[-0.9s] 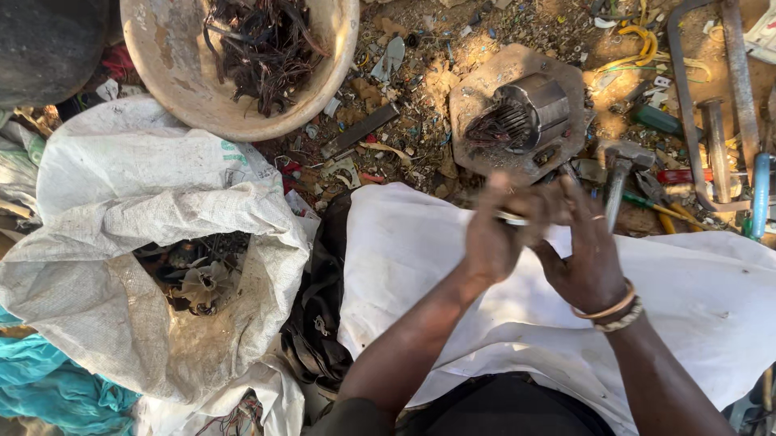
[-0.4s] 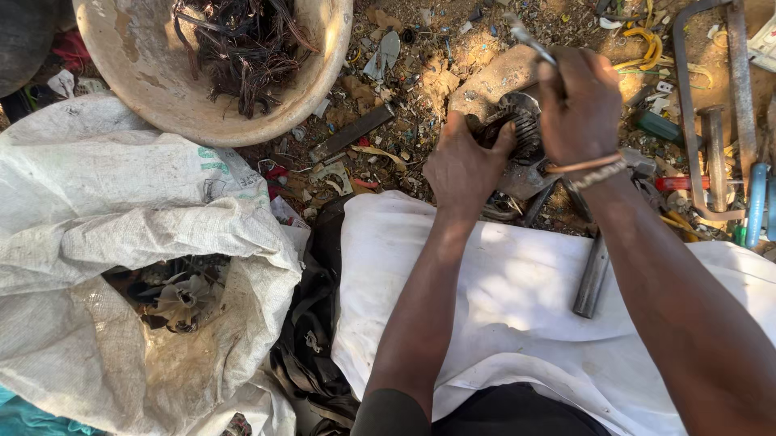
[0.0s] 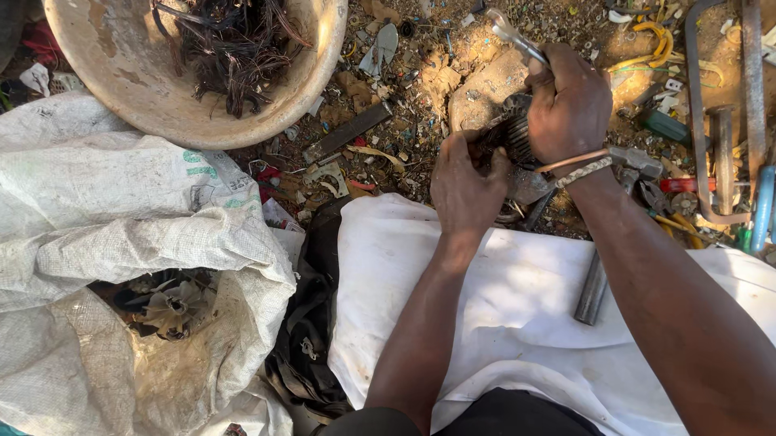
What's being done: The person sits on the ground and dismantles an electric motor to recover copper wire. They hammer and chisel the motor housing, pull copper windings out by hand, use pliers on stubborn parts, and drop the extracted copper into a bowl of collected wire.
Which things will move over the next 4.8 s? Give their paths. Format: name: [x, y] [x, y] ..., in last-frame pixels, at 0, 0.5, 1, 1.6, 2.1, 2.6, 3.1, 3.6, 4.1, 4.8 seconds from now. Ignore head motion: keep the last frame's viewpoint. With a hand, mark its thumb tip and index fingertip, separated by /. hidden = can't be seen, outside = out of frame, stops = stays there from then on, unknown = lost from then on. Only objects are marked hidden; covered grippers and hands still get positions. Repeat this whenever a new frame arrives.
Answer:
cylindrical motor stator with copper windings: [519, 131] [515, 131] [518, 137] [541, 119] [535, 123] [531, 126] [539, 122] [542, 131] [542, 136] [525, 115]
silver open-ended wrench: [536, 53] [537, 52] [543, 49] [636, 118] [582, 133] [540, 117] [573, 54] [534, 78] [531, 90] [574, 94]
left hand: [503, 149]/[477, 135] [496, 145]/[478, 123] [510, 150]/[487, 139] [490, 168]/[518, 139] [521, 154]/[489, 98] [518, 169]/[498, 108] [524, 166]/[505, 107] [519, 174]/[503, 107] [521, 170]/[508, 116] [555, 158]/[510, 81]
right hand: [539, 63]/[539, 62] [537, 59]/[537, 59] [546, 56]/[557, 70] [628, 108]/[615, 122] [622, 145]/[605, 127] [601, 117]/[581, 118] [570, 85]/[573, 32] [541, 80]/[558, 33] [527, 95]/[528, 54] [604, 83]/[612, 59]

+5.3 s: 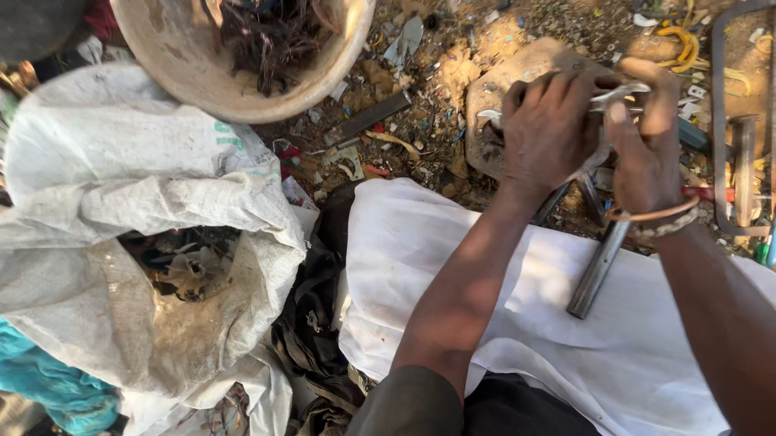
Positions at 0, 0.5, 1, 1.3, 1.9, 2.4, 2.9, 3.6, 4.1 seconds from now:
silver open-ended wrench: [570, 107] [549, 102] [531, 108] [553, 105] [536, 103] [546, 108] [539, 108] [537, 113] [535, 115]
hammer with metal pipe handle: [610, 242] [612, 226] [634, 222] [735, 241] [634, 219] [719, 184] [759, 254] [675, 197] [738, 263]
left hand: [590, 116]/[589, 79] [573, 106]/[553, 75] [576, 108]/[551, 80] [592, 102]/[561, 70] [594, 110]/[555, 81] [600, 113]/[561, 75] [594, 111]/[562, 75] [595, 119]/[557, 79] [595, 117]/[556, 81]
right hand: [620, 118]/[640, 88] [598, 193]/[605, 193] [611, 198]/[613, 205] [732, 174]/[704, 205] [624, 201]/[626, 215] [696, 182]/[692, 195] [743, 201]/[730, 200] [664, 199]/[666, 201] [718, 223]/[737, 201]

